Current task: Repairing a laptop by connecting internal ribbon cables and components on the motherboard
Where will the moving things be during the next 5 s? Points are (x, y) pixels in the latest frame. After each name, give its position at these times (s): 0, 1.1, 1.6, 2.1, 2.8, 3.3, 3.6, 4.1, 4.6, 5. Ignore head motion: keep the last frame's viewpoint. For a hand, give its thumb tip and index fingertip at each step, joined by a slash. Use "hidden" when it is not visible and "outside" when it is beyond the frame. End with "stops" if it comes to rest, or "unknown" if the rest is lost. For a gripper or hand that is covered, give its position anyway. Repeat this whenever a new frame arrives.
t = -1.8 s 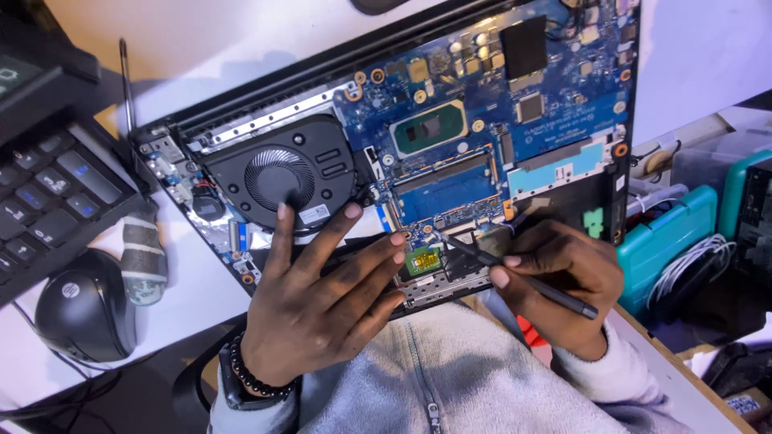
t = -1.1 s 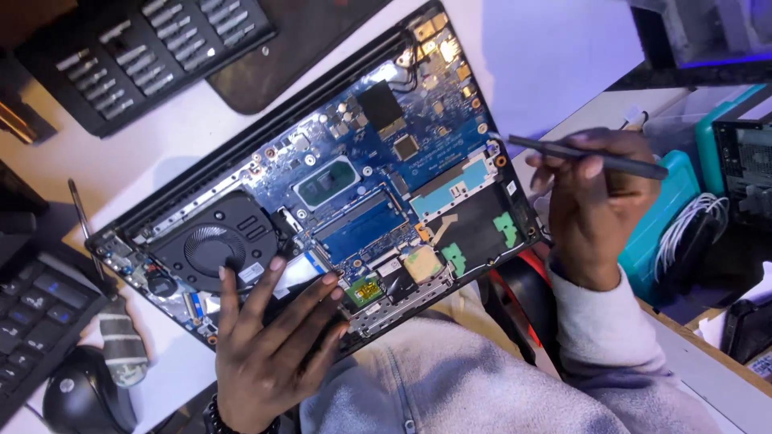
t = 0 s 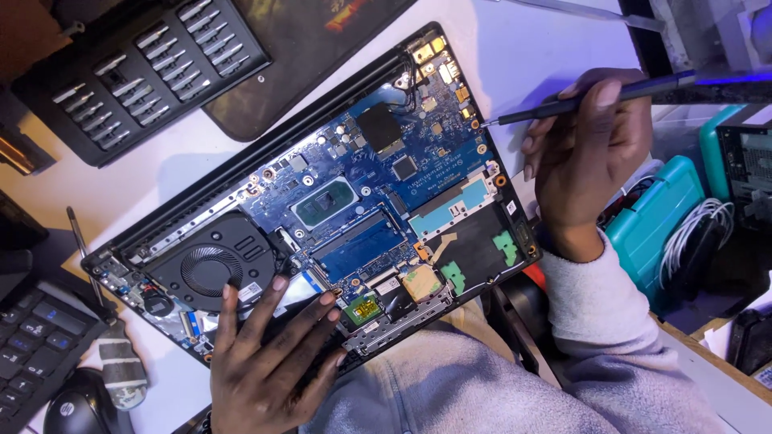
black precision screwdriver: (591, 99) (587, 99) (588, 100) (588, 100) (585, 102) (582, 97) (550, 48) (482, 52) (476, 118) (471, 132)
right hand: (610, 87)/(570, 97) (593, 86)/(567, 102) (592, 87)/(567, 103) (597, 83)/(575, 101) (599, 84)/(577, 102) (594, 77)/(577, 106) (566, 29)/(548, 51) (465, 54)/(475, 43) (461, 113)/(473, 106) (443, 126)/(460, 129)

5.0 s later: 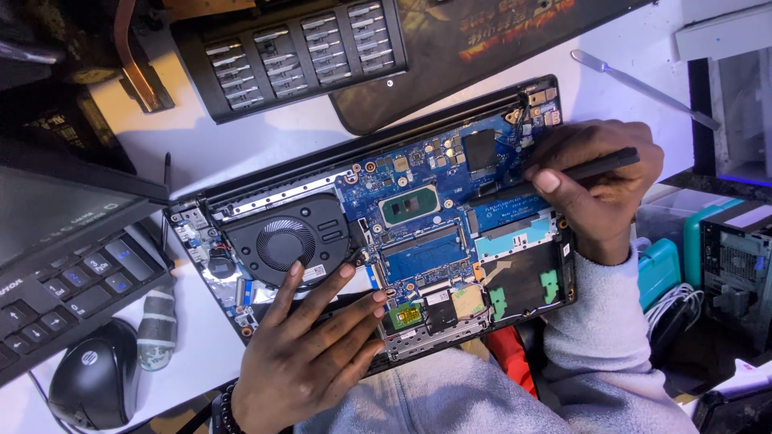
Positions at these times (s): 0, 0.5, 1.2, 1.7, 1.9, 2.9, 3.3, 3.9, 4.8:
black precision screwdriver: (558, 177) (559, 178) (469, 269) (456, 248) (468, 246) (467, 240) (428, 235) (424, 229) (417, 236)
left hand: (386, 342)/(383, 318) (384, 340)/(382, 315) (375, 348)/(372, 315) (378, 344)/(377, 314) (384, 361)/(383, 333) (386, 268)/(368, 242) (391, 290)/(359, 279) (378, 330)/(366, 335) (384, 324)/(388, 310)
right hand: (538, 167)/(545, 172) (537, 168)/(544, 170) (470, 279)/(467, 261) (471, 260)/(465, 238) (480, 259)/(473, 236) (477, 255)/(474, 230) (434, 269)/(438, 225) (431, 266)/(435, 226) (425, 272)/(426, 236)

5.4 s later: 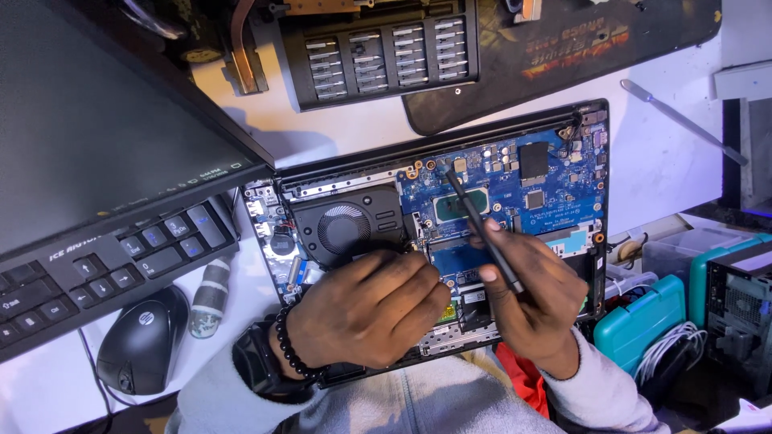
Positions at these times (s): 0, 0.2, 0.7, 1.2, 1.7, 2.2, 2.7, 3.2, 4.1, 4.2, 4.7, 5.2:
black precision screwdriver: (484, 231) (502, 238) (595, 320) (577, 288) (594, 315) (553, 333) (568, 330) (573, 329) (572, 334) (571, 332) (546, 323) (543, 319)
left hand: (438, 304)/(438, 293) (406, 311)/(422, 283) (312, 303)/(337, 284) (395, 282)/(372, 221) (445, 323)/(433, 305) (448, 368)/(423, 294) (426, 363)/(414, 287) (420, 363)/(421, 316) (421, 363)/(428, 348) (421, 360)/(429, 347) (441, 358)/(448, 337) (441, 341)/(444, 320)
right hand: (484, 270)/(492, 231) (495, 266)/(511, 232) (618, 338)/(579, 310) (594, 285)/(567, 278) (608, 310)/(582, 315) (557, 333)/(539, 334) (578, 322)/(555, 326) (581, 325)/(557, 323) (582, 330)/(552, 340) (580, 328)/(550, 336) (546, 321)/(533, 318) (546, 318)/(531, 315)

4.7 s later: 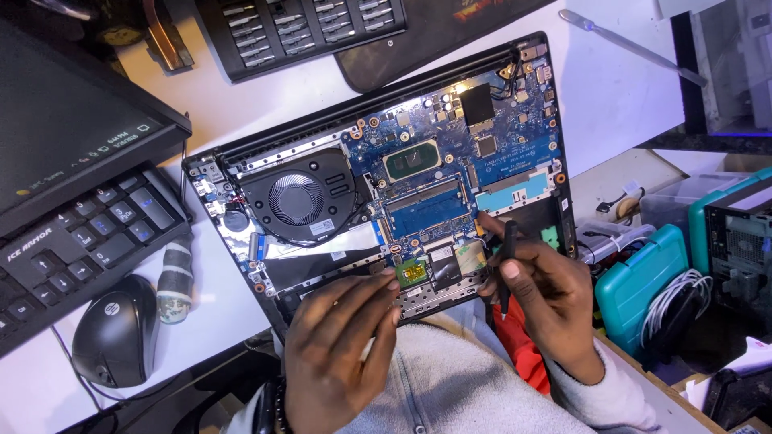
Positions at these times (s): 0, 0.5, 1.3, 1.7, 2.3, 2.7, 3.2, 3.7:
black precision screwdriver: (507, 268) (503, 264) (503, 263) (503, 261) (520, 264) (612, 247) (656, 290) (612, 277)
left hand: (395, 309)/(400, 287) (400, 296)/(402, 276) (402, 322)/(402, 316) (330, 306)/(332, 299) (383, 299)/(366, 268) (370, 292)/(361, 266) (385, 302)/(373, 258) (467, 318)/(466, 258)
right hand: (506, 265)/(495, 265) (504, 261)/(492, 263) (503, 259)/(493, 264) (500, 257)/(494, 270) (523, 260)/(509, 268) (619, 260)/(609, 248) (699, 271)/(610, 265) (553, 279)/(585, 245)

